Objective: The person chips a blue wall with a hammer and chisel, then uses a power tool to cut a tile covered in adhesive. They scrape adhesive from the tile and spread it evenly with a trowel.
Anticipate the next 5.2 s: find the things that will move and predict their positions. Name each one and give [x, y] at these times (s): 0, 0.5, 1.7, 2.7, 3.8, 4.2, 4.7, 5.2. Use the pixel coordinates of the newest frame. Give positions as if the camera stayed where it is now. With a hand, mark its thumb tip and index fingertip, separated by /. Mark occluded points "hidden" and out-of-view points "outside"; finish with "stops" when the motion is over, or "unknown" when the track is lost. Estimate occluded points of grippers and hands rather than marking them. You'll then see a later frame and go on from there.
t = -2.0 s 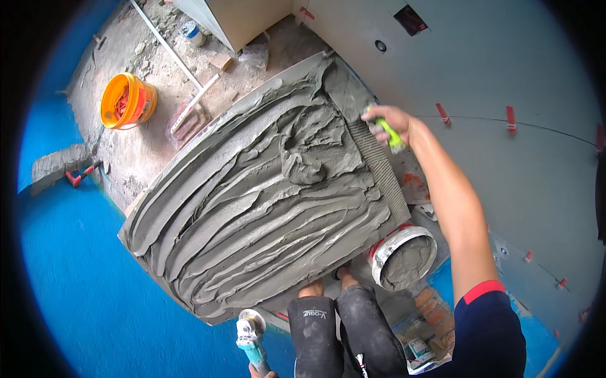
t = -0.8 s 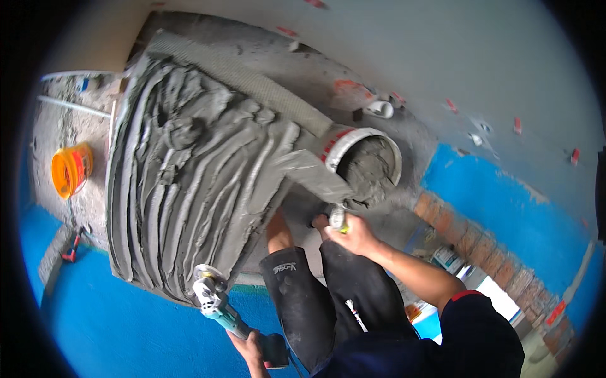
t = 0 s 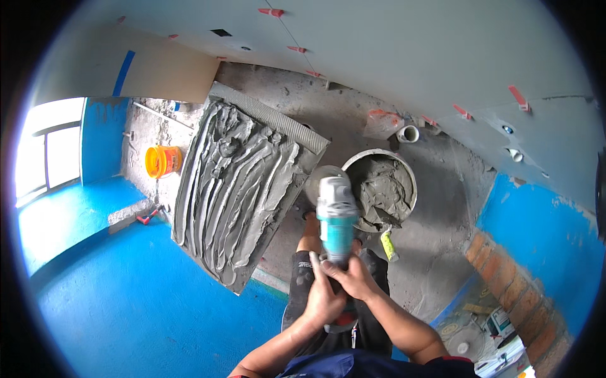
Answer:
teal cordless angle grinder: [337, 244] [362, 199] [234, 73] [238, 72] [233, 74] [234, 73] [226, 76] [213, 118]
left hand: [344, 288]/[308, 255] [344, 215]/[349, 207] [224, 68]/[237, 72] [228, 70]/[246, 73] [223, 71]/[241, 74] [223, 70]/[242, 73] [216, 71]/[232, 79] [201, 116]/[218, 109]
right hand: [325, 266]/[326, 254] [357, 206]/[357, 212] [238, 72]/[243, 79] [238, 72]/[240, 78] [234, 72]/[235, 80] [233, 71]/[235, 80] [228, 78]/[234, 84] [217, 132]/[227, 120]

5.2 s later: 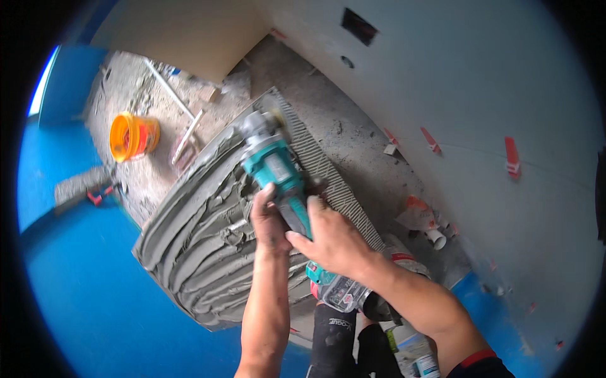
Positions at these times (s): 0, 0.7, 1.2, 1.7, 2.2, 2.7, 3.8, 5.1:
teal cordless angle grinder: [289, 197] [273, 145] [275, 143] [273, 140] [274, 139] [268, 137] [272, 139] [280, 142]
left hand: [266, 183]/[298, 174] [257, 118]/[267, 131] [257, 117]/[266, 133] [256, 115]/[264, 129] [257, 114]/[264, 126] [258, 109]/[262, 124] [259, 111]/[260, 127] [273, 114]/[268, 133]
right hand: [295, 235]/[312, 209] [281, 171]/[292, 158] [279, 169]/[294, 153] [278, 168]/[293, 148] [278, 167]/[294, 148] [275, 161]/[289, 144] [280, 161]/[293, 148] [285, 165]/[295, 156]

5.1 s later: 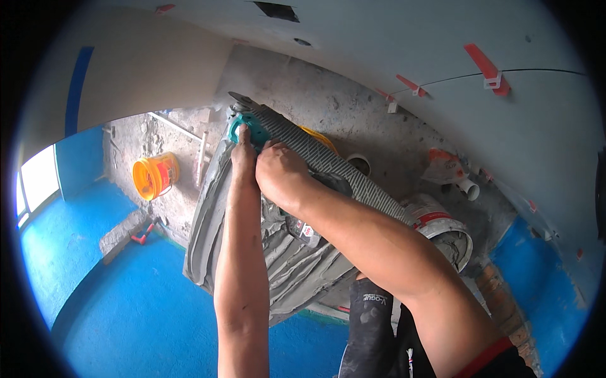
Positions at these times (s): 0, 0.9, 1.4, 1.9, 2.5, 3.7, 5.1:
teal cordless angle grinder: [260, 143] [268, 147] [268, 147] [271, 147] [272, 150] [279, 156] [290, 162]
left hand: [243, 121]/[252, 138] [251, 125]/[263, 143] [250, 126]/[262, 142] [254, 126]/[260, 145] [255, 128]/[264, 147] [262, 134]/[269, 151] [272, 140]/[282, 156]
right hand: [269, 162]/[277, 150] [278, 169]/[285, 153] [277, 168]/[285, 154] [279, 169]/[284, 158] [280, 173]/[284, 163] [287, 180]/[290, 173] [298, 185]/[305, 171]

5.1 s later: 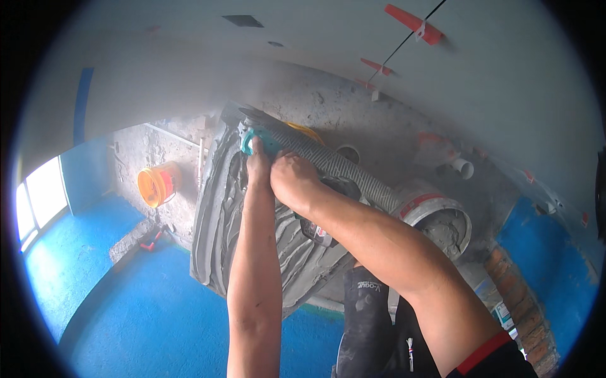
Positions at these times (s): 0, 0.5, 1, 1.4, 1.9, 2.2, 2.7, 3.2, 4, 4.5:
teal cordless angle grinder: [274, 152] [276, 154] [279, 155] [281, 155] [284, 157] [287, 160] [290, 161] [293, 162] [297, 166] [300, 168]
left hand: [255, 134]/[268, 149] [258, 134]/[271, 148] [260, 137]/[273, 150] [263, 135]/[276, 149] [267, 139]/[277, 154] [269, 141]/[280, 156] [272, 143]/[281, 158] [274, 145]/[287, 158] [279, 147]/[291, 160] [281, 149]/[294, 162]
right hand: [282, 172]/[288, 159] [284, 174]/[291, 159] [286, 176]/[293, 160] [290, 176]/[294, 164] [291, 185]/[299, 161] [294, 186]/[301, 162] [300, 183]/[306, 167] [299, 190]/[307, 166] [304, 192]/[312, 169] [311, 190]/[317, 175]

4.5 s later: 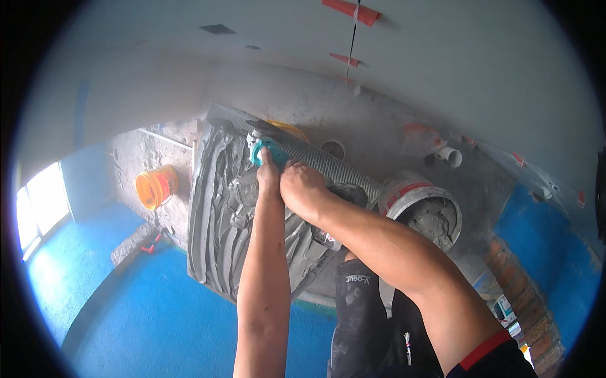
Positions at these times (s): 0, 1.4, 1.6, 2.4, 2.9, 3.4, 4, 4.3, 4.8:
teal cordless angle grinder: [282, 162] [293, 166] [295, 168] [299, 170] [302, 171] [308, 175] [312, 178] [314, 178] [319, 182]
left hand: [263, 144]/[278, 157] [275, 149]/[288, 164] [277, 151]/[288, 164] [283, 153]/[292, 166] [285, 154]/[297, 167] [290, 157]/[303, 171] [292, 161]/[306, 173] [294, 161]/[307, 173] [302, 163]/[310, 178]
right hand: [292, 181]/[298, 168] [302, 188]/[308, 173] [305, 190]/[311, 176] [310, 193]/[313, 180] [313, 195]/[317, 182] [316, 199]/[321, 182] [322, 204]/[327, 185] [324, 203]/[328, 187] [329, 204]/[332, 193]

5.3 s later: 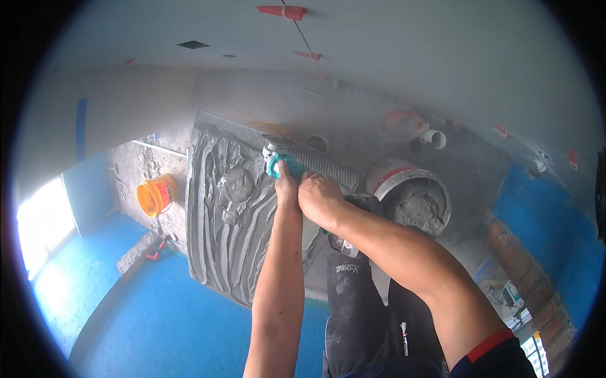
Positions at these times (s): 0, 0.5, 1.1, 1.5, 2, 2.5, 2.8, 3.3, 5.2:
teal cordless angle grinder: [298, 174] [305, 176] [311, 178] [313, 179] [316, 182] [322, 184] [322, 183] [327, 186] [338, 191]
left hand: [280, 159]/[292, 171] [284, 160]/[300, 173] [291, 162]/[305, 173] [293, 164]/[306, 174] [296, 165]/[313, 176] [302, 168]/[317, 177] [301, 167]/[316, 177] [307, 170]/[323, 181] [319, 174]/[333, 186]
right hand: [308, 192]/[311, 182] [314, 195]/[318, 183] [321, 198]/[324, 186] [323, 200]/[325, 187] [327, 203]/[329, 191] [332, 205]/[334, 193] [331, 204]/[333, 191] [336, 205]/[338, 193] [348, 208]/[350, 199]

